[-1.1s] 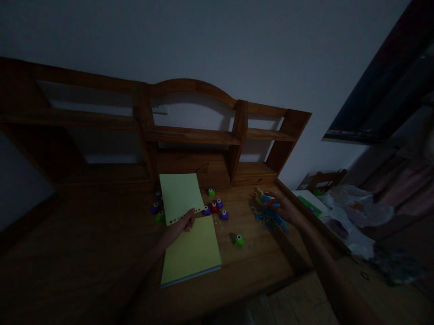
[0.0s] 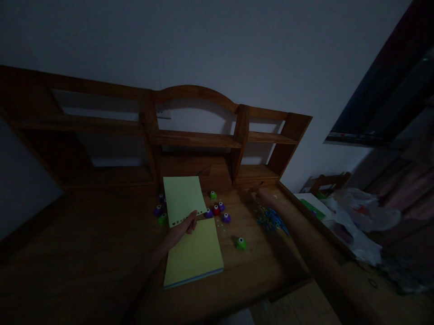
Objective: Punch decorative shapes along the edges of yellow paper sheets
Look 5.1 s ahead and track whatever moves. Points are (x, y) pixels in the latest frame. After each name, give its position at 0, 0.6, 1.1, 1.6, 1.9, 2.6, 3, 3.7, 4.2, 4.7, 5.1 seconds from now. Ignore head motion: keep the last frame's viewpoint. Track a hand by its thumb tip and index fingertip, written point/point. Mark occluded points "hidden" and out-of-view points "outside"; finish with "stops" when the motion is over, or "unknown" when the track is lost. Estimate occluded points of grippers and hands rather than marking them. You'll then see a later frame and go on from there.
yellow paper sheet with punched edge: (184, 199) (185, 199) (185, 199) (185, 199) (185, 199) (185, 198) (171, 197) (163, 196) (129, 203) (181, 203) (192, 205)
green craft punch: (241, 244) (241, 244) (241, 244) (241, 244) (241, 244) (234, 231) (208, 202) (200, 215) stops
left hand: (195, 212)/(195, 227) (196, 212)/(194, 228) (195, 213)/(195, 227) (195, 212)/(194, 228) (196, 212)/(194, 227) (195, 211)/(195, 227) (183, 203)/(193, 218) (175, 200)/(185, 215) (163, 198)/(171, 206) (197, 211)/(195, 224) (201, 219)/(200, 213)
right hand: (253, 196)/(251, 193) (243, 197)/(243, 193) (270, 219)/(256, 210) (281, 217)/(280, 219) (266, 212)/(270, 223) (232, 235)/(232, 228) (204, 207)/(206, 197) (202, 219)/(199, 210) (203, 217)/(197, 208) (210, 208)/(204, 207) (211, 204)/(209, 204)

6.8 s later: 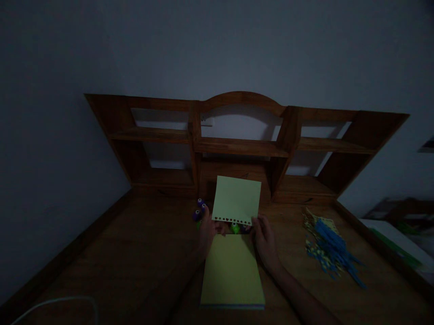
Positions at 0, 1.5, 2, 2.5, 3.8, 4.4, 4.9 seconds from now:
yellow paper sheet with punched edge: (237, 200) (202, 192) (195, 192) (180, 188) (171, 192) (171, 193) (176, 192)
left hand: (208, 205)/(225, 217) (203, 207)/(212, 219) (203, 207)/(213, 215) (192, 203)/(201, 210) (186, 208)/(193, 216) (186, 208)/(192, 216) (193, 208)/(197, 216)
right hand: (257, 220)/(252, 220) (279, 208)/(271, 211) (263, 216)/(259, 220) (259, 220)/(255, 223) (250, 227)/(246, 225) stops

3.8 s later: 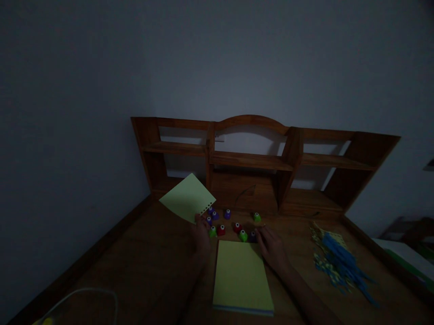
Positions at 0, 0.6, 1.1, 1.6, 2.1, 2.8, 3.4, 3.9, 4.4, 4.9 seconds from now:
yellow paper sheet with punched edge: (188, 199) (187, 199) (192, 198) (227, 199) (243, 210) (242, 211) (241, 210) (216, 203) (197, 197) (204, 200)
red craft punch: (221, 230) (221, 230) (221, 230) (221, 230) (221, 230) (221, 230) (221, 230) (221, 230) (221, 231) (234, 218)
left hand: (200, 214)/(205, 222) (200, 214)/(205, 222) (207, 214)/(210, 222) (227, 221)/(231, 229) (243, 234)/(243, 237) (228, 221)/(238, 229) (226, 219)/(237, 228) (204, 204)/(214, 214) (191, 211)/(193, 218) (195, 209)/(204, 226)
right hand: (258, 235)/(255, 233) (257, 235)/(253, 233) (257, 235)/(254, 233) (257, 237)/(256, 223) (266, 229)/(261, 228) (266, 230)/(260, 231) (264, 229)/(259, 232) (257, 219)/(253, 220) (226, 237)/(222, 224) (231, 222)/(237, 219)

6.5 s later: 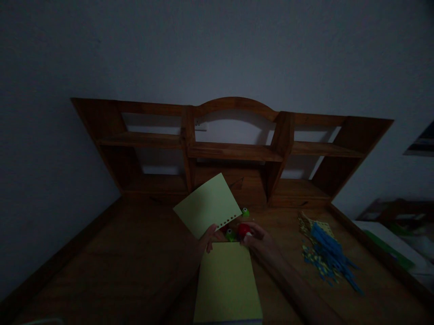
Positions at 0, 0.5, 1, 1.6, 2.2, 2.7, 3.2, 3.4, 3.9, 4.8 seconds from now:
yellow paper sheet with punched edge: hidden (209, 206) (213, 209) (217, 212) (219, 214) (219, 215) (220, 213) (217, 210) (212, 207) (220, 213)
right hand: (243, 239)/(242, 227) (242, 238)/(246, 235) (240, 242)/(241, 228) (240, 241)/(242, 229) (243, 238)/(244, 229) (245, 234)/(244, 236) (246, 232)/(245, 232) (241, 239)/(240, 232) (240, 243)/(238, 234) (246, 237)/(244, 228)

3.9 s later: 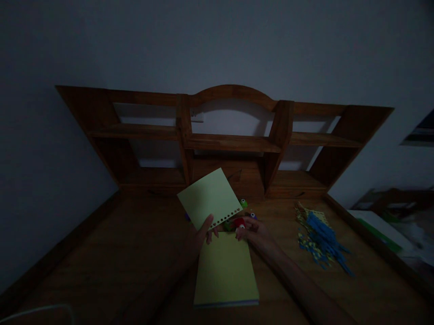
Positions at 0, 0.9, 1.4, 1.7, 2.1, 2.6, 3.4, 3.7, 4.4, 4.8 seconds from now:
yellow paper sheet with punched edge: (210, 199) (218, 204) (220, 202) (218, 201) (212, 204) (212, 203) (211, 202) (213, 202) (219, 202) (222, 204)
red craft punch: (239, 223) (248, 218) (254, 216) (252, 222) (247, 230) (240, 223) (235, 228) (235, 229) (234, 235) (232, 239)
left hand: (211, 217)/(215, 234) (213, 220)/(211, 239) (209, 218)/(207, 223) (209, 216)/(204, 225) (219, 223)/(217, 236) unknown
right hand: (237, 231)/(235, 224) (243, 226)/(242, 218) (255, 218)/(248, 215) (257, 222)/(248, 222) (255, 229)/(244, 228) (238, 227)/(235, 220) (231, 239)/(230, 226) (231, 239)/(230, 227) (232, 242)/(231, 242) (231, 245)/(230, 245)

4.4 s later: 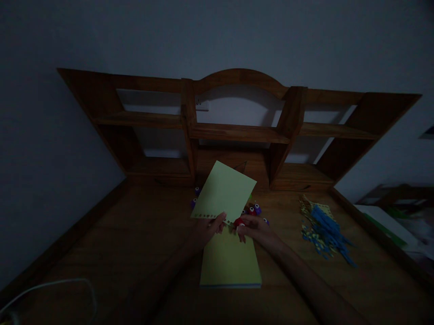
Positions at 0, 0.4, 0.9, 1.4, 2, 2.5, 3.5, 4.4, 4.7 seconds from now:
yellow paper sheet with punched edge: (224, 192) (227, 194) (230, 196) (232, 198) (227, 196) (220, 190) (211, 187) stops
red craft punch: (239, 224) (236, 228) (235, 229) (234, 231) (234, 230) (232, 232) (232, 240) (239, 238) (239, 238)
purple craft punch: (266, 223) (266, 223) (266, 223) (266, 223) (266, 223) (266, 223) (266, 223) (261, 218) (259, 208)
left hand: (223, 215)/(219, 232) (225, 218)/(222, 231) (226, 220)/(224, 230) (227, 222)/(229, 219) (229, 224)/(226, 234) (223, 215)/(220, 230) (217, 208)/(216, 225) (222, 209)/(219, 225) (221, 209)/(218, 226)
right hand: (237, 230)/(236, 230) (236, 233)/(234, 233) (237, 230)/(235, 236) (237, 231)/(235, 237) (236, 229)/(236, 234) (232, 238)/(231, 236) (226, 250)/(223, 241) (262, 223)/(258, 216) (257, 217)/(256, 199)

